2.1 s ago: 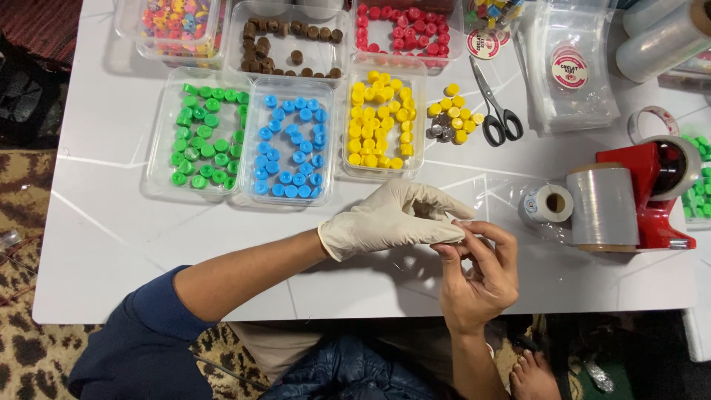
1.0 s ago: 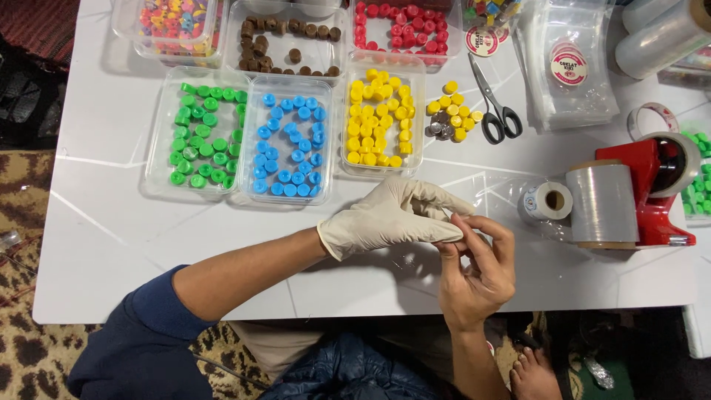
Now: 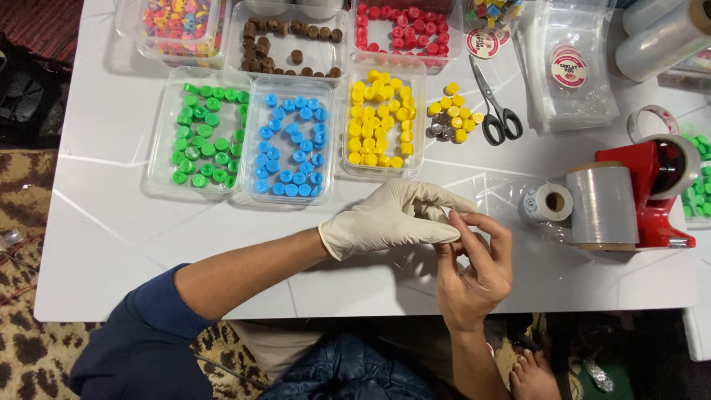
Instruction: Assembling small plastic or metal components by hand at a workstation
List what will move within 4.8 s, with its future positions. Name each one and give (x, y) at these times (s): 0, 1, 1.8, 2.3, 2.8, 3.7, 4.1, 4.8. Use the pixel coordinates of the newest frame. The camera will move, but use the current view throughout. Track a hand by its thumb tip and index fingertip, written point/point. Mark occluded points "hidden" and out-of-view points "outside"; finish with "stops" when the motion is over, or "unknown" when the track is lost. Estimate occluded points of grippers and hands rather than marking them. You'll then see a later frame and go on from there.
brown chocolate piece in clear wrap: (457, 244) (431, 234) (450, 149) (440, 147) stops
small clear plastic film piece: (407, 267) (407, 267) (407, 267) (407, 267) (409, 276) (453, 188) (420, 198) (418, 214)
left hand: (457, 235)/(480, 212) (428, 230)/(439, 206) (411, 229)/(436, 224) (404, 236)/(426, 234) (401, 227)/(422, 231) (390, 202)/(421, 192) (378, 181)/(411, 161) (377, 178)/(410, 180)
right hand: (449, 232)/(456, 213) (420, 235)/(446, 216) (451, 145)/(457, 137) (461, 170)/(469, 165) (401, 310)/(403, 297) (465, 191)/(470, 194) (424, 195)/(425, 200) (414, 229)/(413, 230)

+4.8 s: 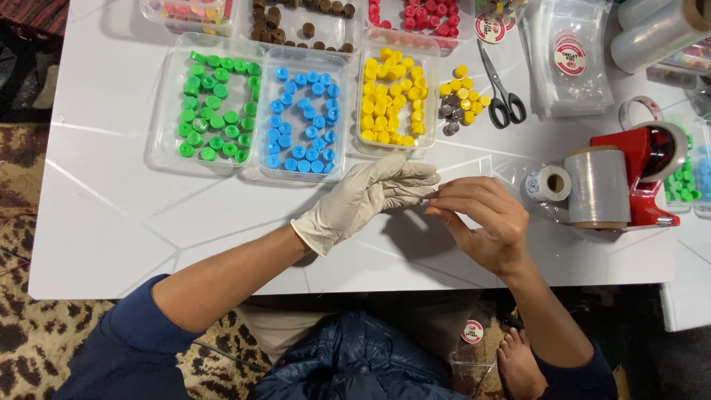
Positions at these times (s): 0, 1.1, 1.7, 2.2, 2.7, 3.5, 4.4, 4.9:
small clear plastic film piece: (427, 193) (436, 189) (436, 185) (436, 182) (436, 183) (431, 168) (313, 49) (330, 75)
left hand: (394, 154)/(425, 158) (434, 203)/(442, 173) (436, 200)/(444, 172) (428, 200)/(436, 173) (427, 199)/(433, 169) (417, 179)/(427, 158) (293, 64)/(292, 31) (320, 87)/(318, 52)
right hand: (431, 203)/(430, 205) (458, 182)/(453, 149) (443, 188)/(450, 161) (441, 187)/(450, 164) (441, 187)/(449, 163) (456, 146)/(465, 122) (300, 33)/(290, 25) (396, 76)/(380, 54)

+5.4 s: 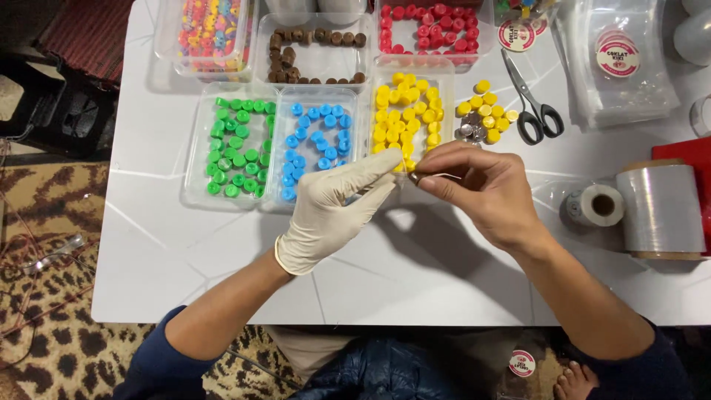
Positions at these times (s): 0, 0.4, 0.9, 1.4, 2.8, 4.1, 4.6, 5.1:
brown round chocolate piece: (414, 177) (398, 189) (400, 196) (405, 196) (408, 190) (401, 190) stops
small clear plastic film piece: (400, 172) (400, 183) (410, 189) (413, 189) (407, 183) (398, 185) stops
left hand: (391, 180)/(397, 156) (397, 189)/(405, 168) (405, 198)/(408, 171) (407, 205)/(411, 171) (396, 202)/(393, 153) (394, 197)/(376, 133) (397, 201)/(384, 144) (399, 203)/(382, 139)
right hand: (423, 185)/(425, 166) (404, 192)/(408, 176) (400, 202)/(417, 155) (405, 204)/(413, 159) (408, 199)/(420, 154) (406, 190)/(415, 164) (409, 192)/(417, 160) (409, 193)/(424, 151)

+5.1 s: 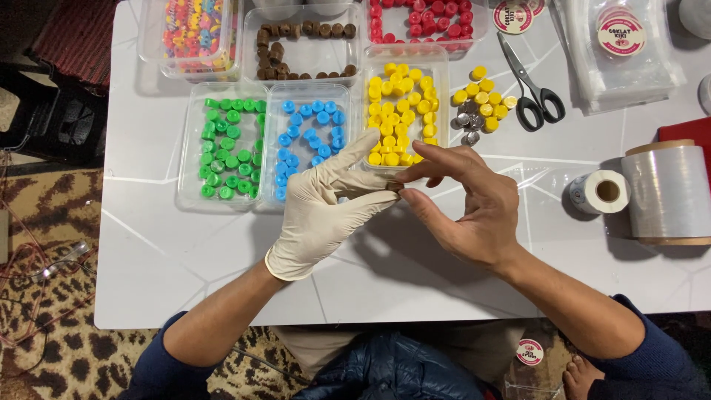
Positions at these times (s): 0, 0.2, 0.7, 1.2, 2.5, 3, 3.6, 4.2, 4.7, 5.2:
left hand: (395, 198)/(376, 134) (392, 197)/(382, 140) (391, 190)/(392, 172) (390, 189)/(385, 165) (386, 176)/(388, 171) (405, 206)/(394, 176) (407, 199)/(398, 176) (406, 199)/(397, 174) (404, 196)/(395, 174) (409, 201)/(401, 189)
right hand: (405, 188)/(418, 144) (405, 183)/(420, 148) (399, 191)/(410, 184) (403, 190)/(394, 190) (414, 199)/(395, 196) (401, 195)/(401, 197) (401, 197)/(407, 191) (406, 191)/(406, 180) (406, 188)/(406, 186) (406, 191)/(410, 186)

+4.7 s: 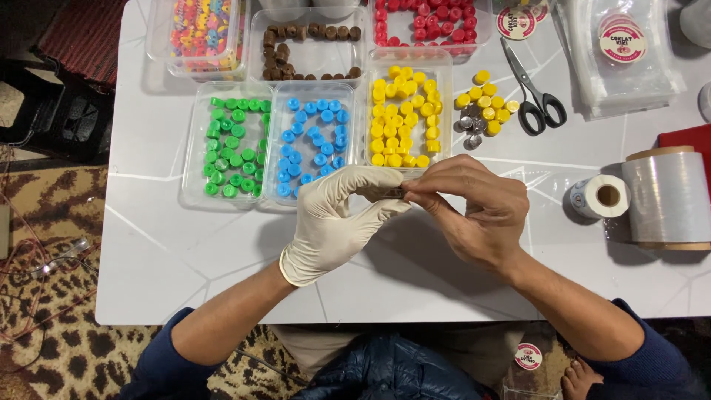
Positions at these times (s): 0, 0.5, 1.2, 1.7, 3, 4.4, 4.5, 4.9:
brown round chocolate piece: (400, 192) (405, 195) (402, 193) (398, 195) (403, 193) (412, 206) (414, 201) (411, 176)
small clear plastic film piece: (397, 192) (403, 195) (399, 194) (393, 195) (402, 193) (412, 206) (414, 201) (410, 175)
left hand: (407, 196)/(399, 175) (412, 202)/(404, 189) (404, 195)/(392, 187) (405, 195)/(390, 178) (398, 195)/(386, 162) (398, 215)/(407, 216) (413, 212)/(409, 205) (409, 200)/(397, 172)
right hand: (409, 189)/(409, 186) (409, 192)/(413, 187) (405, 193)/(410, 181) (399, 196)/(405, 182) (398, 210)/(400, 175) (409, 198)/(408, 205) (412, 190)/(413, 195) (416, 181)/(418, 181)

